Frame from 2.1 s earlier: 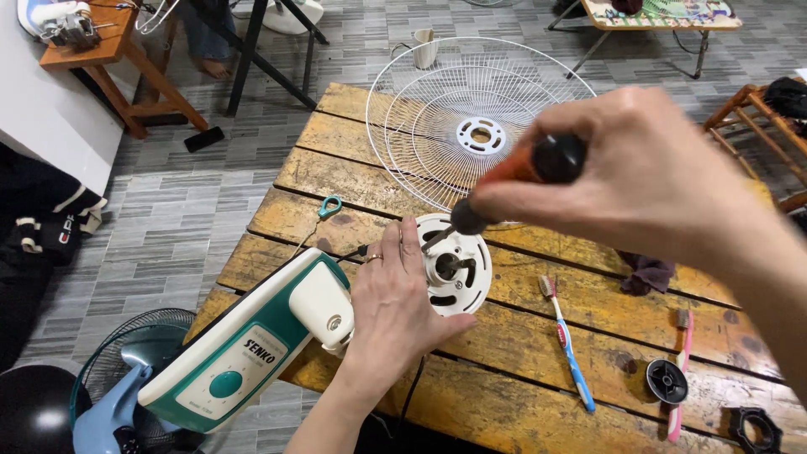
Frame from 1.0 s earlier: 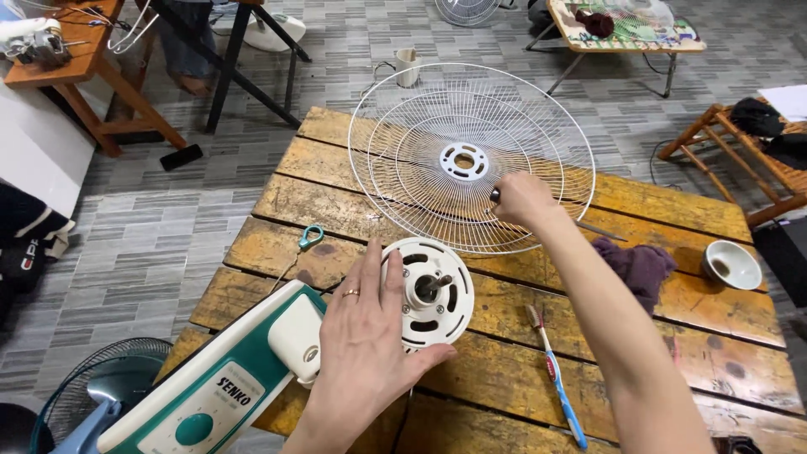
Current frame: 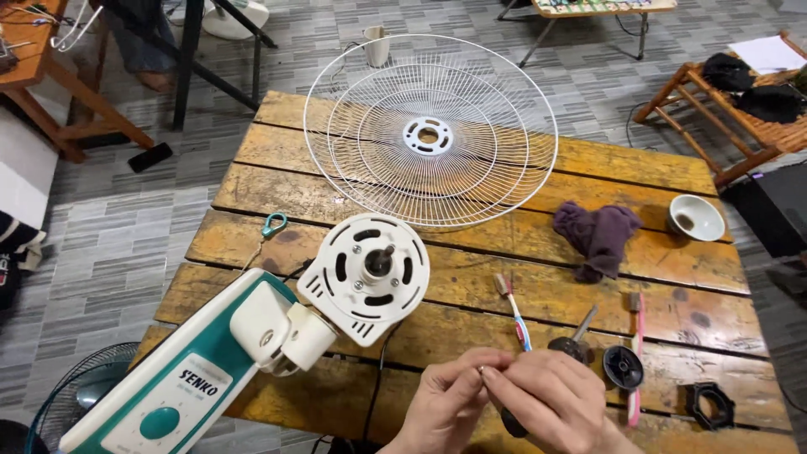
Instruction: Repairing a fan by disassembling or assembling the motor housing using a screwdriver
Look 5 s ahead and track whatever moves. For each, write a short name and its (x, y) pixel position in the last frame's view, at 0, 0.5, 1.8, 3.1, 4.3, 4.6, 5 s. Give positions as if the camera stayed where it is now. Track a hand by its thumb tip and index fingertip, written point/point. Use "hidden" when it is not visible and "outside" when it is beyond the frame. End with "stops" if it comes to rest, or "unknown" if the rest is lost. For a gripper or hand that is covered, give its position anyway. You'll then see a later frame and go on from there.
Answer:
orange and black screwdriver: (555, 366) (595, 407) (559, 427) (574, 428) (630, 379) (649, 303) (616, 277)
small silver screw: (480, 370) (478, 350) (468, 337) (479, 351) (491, 342) (499, 282) (463, 255)
left hand: (479, 373)/(498, 359) (483, 359)/(483, 341) (462, 333)/(470, 329) (474, 346)/(475, 340) (500, 402)/(482, 330) (447, 342)/(357, 255) (406, 328)/(343, 246)
right hand: (500, 395)/(485, 372) (671, 412)/(655, 384) outside outside (758, 422)/(690, 376) (780, 331)/(722, 295) (752, 314)/(692, 262)

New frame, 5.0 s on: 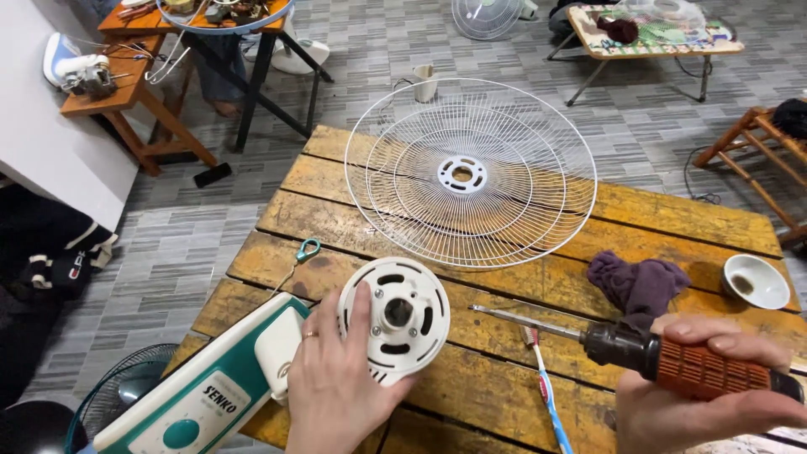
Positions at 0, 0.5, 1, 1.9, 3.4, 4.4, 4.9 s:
orange and black screwdriver: (637, 352) (591, 350) (566, 345) (521, 346) (463, 258) (474, 252) (451, 259)
small silver screw: (477, 308) (440, 312) (425, 306) (416, 306) (416, 308) (411, 307) (405, 309)
left hand: (418, 372)/(362, 284) (401, 386)/(369, 291) (405, 389)/(373, 287) (399, 390)/(374, 289) (398, 382)/(368, 286) (407, 378)/(366, 285) (408, 377)/(363, 285)
right hand: (788, 422)/(726, 346) (713, 405)/(669, 341) (673, 407)/(636, 334) (572, 417)/(552, 331) (457, 296)/(467, 232) (469, 260)/(503, 217) (471, 276)/(461, 241)

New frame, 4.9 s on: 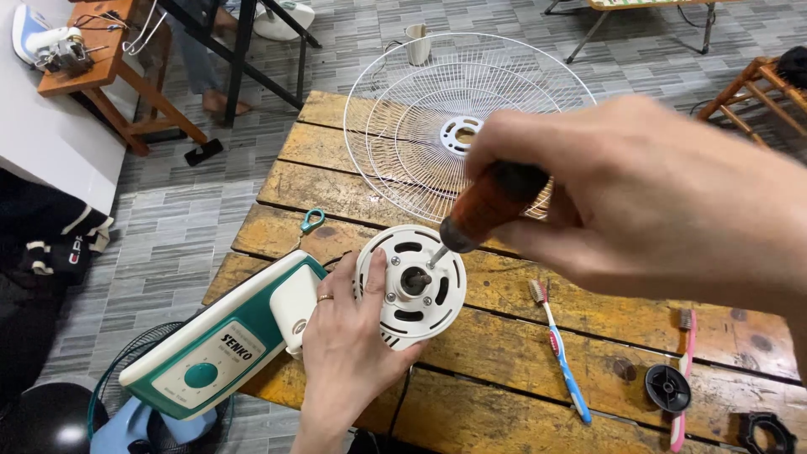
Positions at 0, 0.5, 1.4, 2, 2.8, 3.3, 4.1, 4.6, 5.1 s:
orange and black screwdriver: (477, 212) (504, 197) (510, 228) (511, 243) (502, 237) (508, 232) (518, 238) (502, 266) (491, 240)
small silver screw: (430, 265) (458, 265) (446, 280) (450, 290) (432, 285) (437, 290) (447, 293) (447, 301) (436, 299)
right hand: (498, 227)/(486, 193) (486, 217)/(489, 152) (509, 242)/(538, 208) (537, 254)/(518, 249) (558, 262)/(500, 217) (516, 237)/(522, 197) (535, 243)/(541, 232) (523, 282)/(512, 266) (496, 243)/(488, 232)

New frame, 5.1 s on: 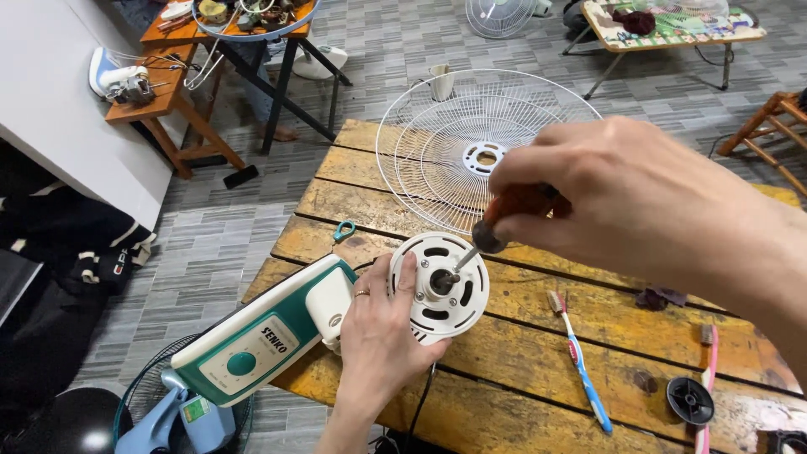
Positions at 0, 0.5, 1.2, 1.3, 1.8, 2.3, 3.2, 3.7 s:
orange and black screwdriver: (502, 221) (509, 220) (517, 215) (519, 212) (524, 213) (514, 206) (489, 216) (468, 215)
white and teal fan body with motor housing: (324, 313) (327, 310) (330, 310) (331, 311) (331, 308) (332, 308) (336, 306) (333, 291)
small silver screw: (455, 271) (467, 265) (476, 264) (475, 265) (490, 261) (498, 262) hidden hidden
left hand: (447, 340)/(408, 252) (445, 340)/(408, 250) (446, 340)/(410, 251) (447, 339)/(409, 251) (447, 338)/(410, 248) (446, 336)/(417, 255) (441, 348)/(376, 261) (409, 348)/(364, 264)
right hand: (506, 223)/(500, 215) (521, 229)/(509, 230) (553, 231)/(509, 198) (547, 218)/(528, 211) (540, 216)/(521, 216) (524, 216)/(520, 191) (467, 252)/(466, 197) (439, 242)/(453, 187)

